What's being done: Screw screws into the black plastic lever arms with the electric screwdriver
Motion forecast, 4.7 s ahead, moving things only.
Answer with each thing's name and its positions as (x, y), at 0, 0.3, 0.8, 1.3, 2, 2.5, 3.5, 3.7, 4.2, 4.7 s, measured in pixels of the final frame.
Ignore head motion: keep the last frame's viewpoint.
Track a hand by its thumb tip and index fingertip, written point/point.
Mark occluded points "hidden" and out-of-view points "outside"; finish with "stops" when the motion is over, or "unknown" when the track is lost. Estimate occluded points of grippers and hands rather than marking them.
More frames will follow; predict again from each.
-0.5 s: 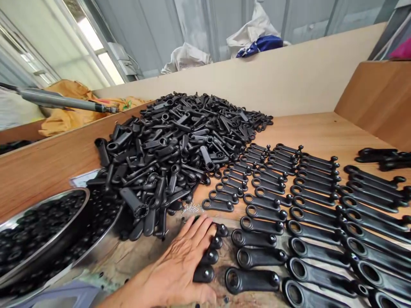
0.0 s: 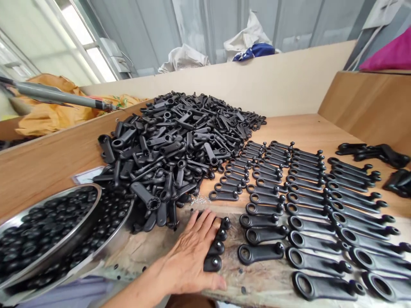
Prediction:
blue electric screwdriver: hidden hidden (262, 180) (254, 186) (251, 176) (254, 189) (269, 197) (268, 196) (259, 195) (240, 204)
left hand: (223, 290)/(217, 222) (235, 300)/(223, 222) (230, 290)/(224, 227) (232, 279)/(222, 227) (227, 288)/(225, 228) (231, 288)/(228, 227) (226, 288)/(226, 226) (227, 289)/(226, 227) (231, 290)/(226, 226) (233, 288)/(227, 227)

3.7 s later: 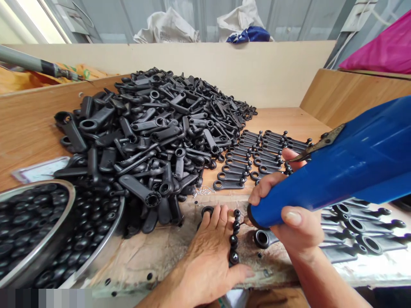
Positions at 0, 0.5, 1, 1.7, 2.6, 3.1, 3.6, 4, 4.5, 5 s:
blue electric screwdriver: (339, 169) (328, 168) (309, 181) (304, 188) (334, 184) (327, 171) (317, 177) (315, 178) (306, 192) (317, 186)
left hand: (248, 274)/(236, 215) (252, 274)/(236, 214) (257, 272)/(237, 215) (256, 272)/(238, 215) (258, 275)/(242, 215) (256, 273)/(242, 217) (256, 273)/(242, 215) (258, 274)/(244, 217) stops
right hand: (281, 210)/(273, 169) (268, 212)/(274, 157) (277, 215)/(283, 157) (273, 218)/(281, 156) (260, 229)/(274, 160) (286, 223)/(280, 158) (287, 223)/(278, 158) (281, 227)/(274, 160) (266, 242)/(269, 168) unknown

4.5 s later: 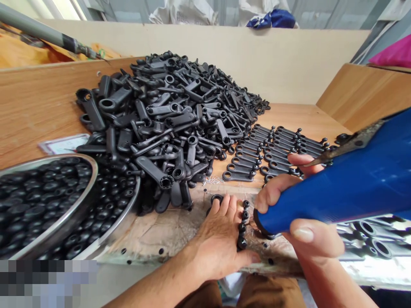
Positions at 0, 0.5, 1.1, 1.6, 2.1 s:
blue electric screwdriver: (344, 181) (357, 176) (374, 169) (368, 170) (358, 174)

